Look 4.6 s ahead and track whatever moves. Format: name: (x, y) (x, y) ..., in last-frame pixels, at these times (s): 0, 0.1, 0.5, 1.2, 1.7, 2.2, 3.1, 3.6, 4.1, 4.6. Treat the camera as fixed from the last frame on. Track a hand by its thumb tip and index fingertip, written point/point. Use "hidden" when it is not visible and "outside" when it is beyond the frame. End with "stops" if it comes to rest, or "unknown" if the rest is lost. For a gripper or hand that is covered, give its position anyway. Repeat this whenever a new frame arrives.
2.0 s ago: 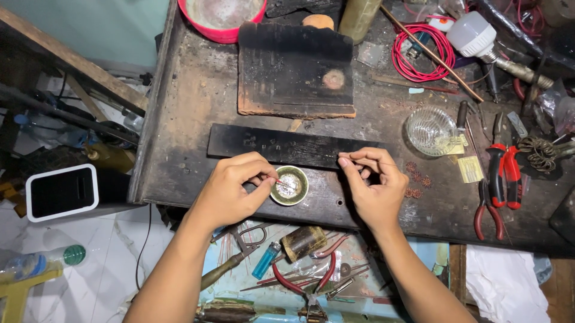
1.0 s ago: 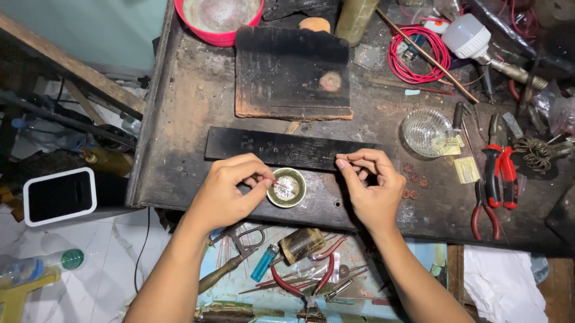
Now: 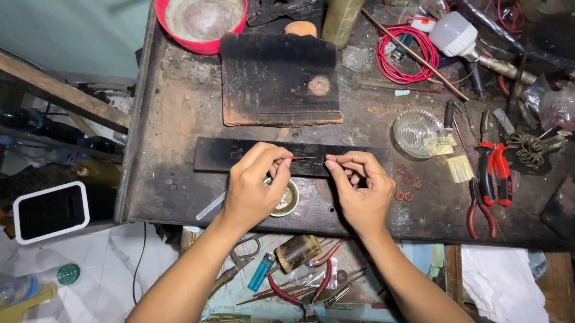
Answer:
thin red-handled pick: (298, 158) (298, 158) (297, 158) (297, 160) (297, 159) (296, 158) (268, 191) (270, 194) stops
left hand: (286, 158)/(292, 156) (286, 158)/(292, 156) (286, 158)/(292, 156) (285, 158)/(290, 156) (285, 158)/(290, 156) (284, 158)/(290, 156) (259, 190)/(263, 190) stops

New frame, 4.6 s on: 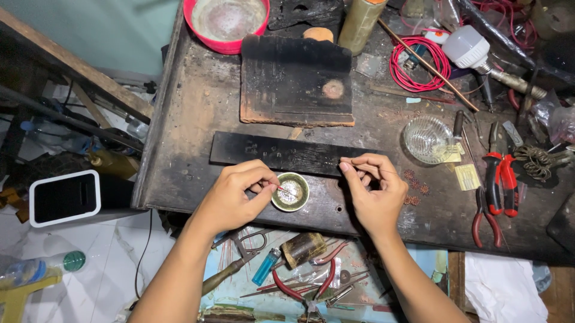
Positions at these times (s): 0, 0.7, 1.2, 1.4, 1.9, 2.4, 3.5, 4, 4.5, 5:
thin red-handled pick: (282, 189) (288, 163) (314, 155) stops
left hand: (273, 186)/(276, 188) (279, 164)/(284, 161) (302, 154)/(307, 153) stops

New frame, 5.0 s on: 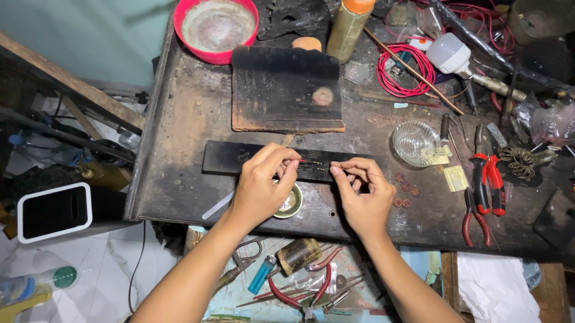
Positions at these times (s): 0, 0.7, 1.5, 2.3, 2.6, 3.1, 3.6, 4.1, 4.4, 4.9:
thin red-handled pick: (305, 161) (271, 190) (275, 194) (276, 197) (275, 195) (307, 164) (308, 159) stops
left hand: (294, 161)/(298, 159) (263, 188)/(268, 187) (265, 194)/(271, 191) (265, 196)/(271, 194) (263, 193)/(269, 190) (295, 163)/(300, 161) (299, 158)/(303, 156) stops

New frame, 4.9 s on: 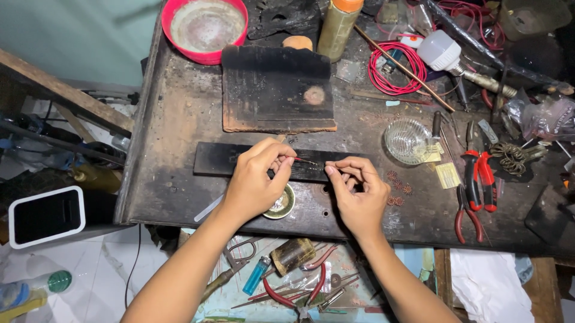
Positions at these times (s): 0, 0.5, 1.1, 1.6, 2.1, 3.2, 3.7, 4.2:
thin red-handled pick: (299, 160) (300, 160) (300, 160) (300, 160) (300, 160) (300, 160) (286, 165) (262, 196)
left hand: (289, 159)/(294, 157) (289, 158)/(294, 157) (290, 159)/(294, 157) (289, 159)/(294, 157) (289, 159)/(294, 157) (288, 159)/(294, 157) (277, 166)/(282, 165) (255, 198)/(259, 196)

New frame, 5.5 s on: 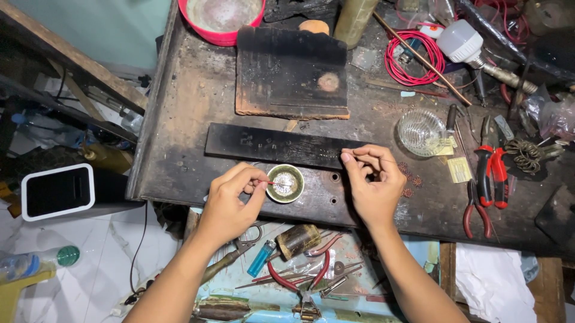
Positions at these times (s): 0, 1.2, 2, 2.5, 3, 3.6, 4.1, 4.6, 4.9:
thin red-handled pick: (273, 184) (280, 170) (316, 145) (317, 146) (316, 146) (317, 146) (316, 146) (272, 177) (273, 181)
left hand: (263, 184)/(269, 183) (272, 167)/(278, 166) (305, 145)/(309, 144) (305, 144)/(309, 144) (305, 144)/(309, 143) (305, 144)/(309, 143) (304, 144)/(308, 143) (262, 175)/(268, 174) (263, 180)/(268, 179)

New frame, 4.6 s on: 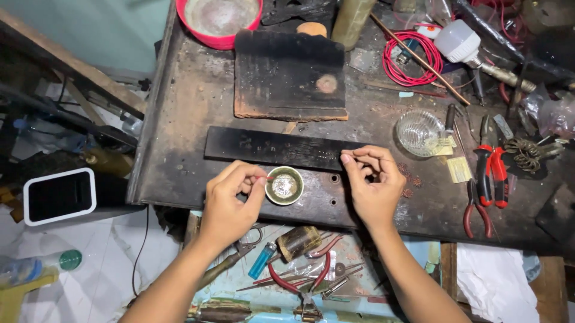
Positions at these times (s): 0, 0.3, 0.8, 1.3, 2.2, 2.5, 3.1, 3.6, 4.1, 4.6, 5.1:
thin red-handled pick: (271, 179) (272, 182) (274, 187) (275, 188) (275, 186) (299, 159) (317, 148) stops
left hand: (262, 177)/(267, 176) (262, 182)/(268, 181) (264, 184)/(269, 184) (265, 186)/(270, 185) (264, 184)/(269, 183) (288, 158)/(294, 158) (307, 148)/(312, 146) stops

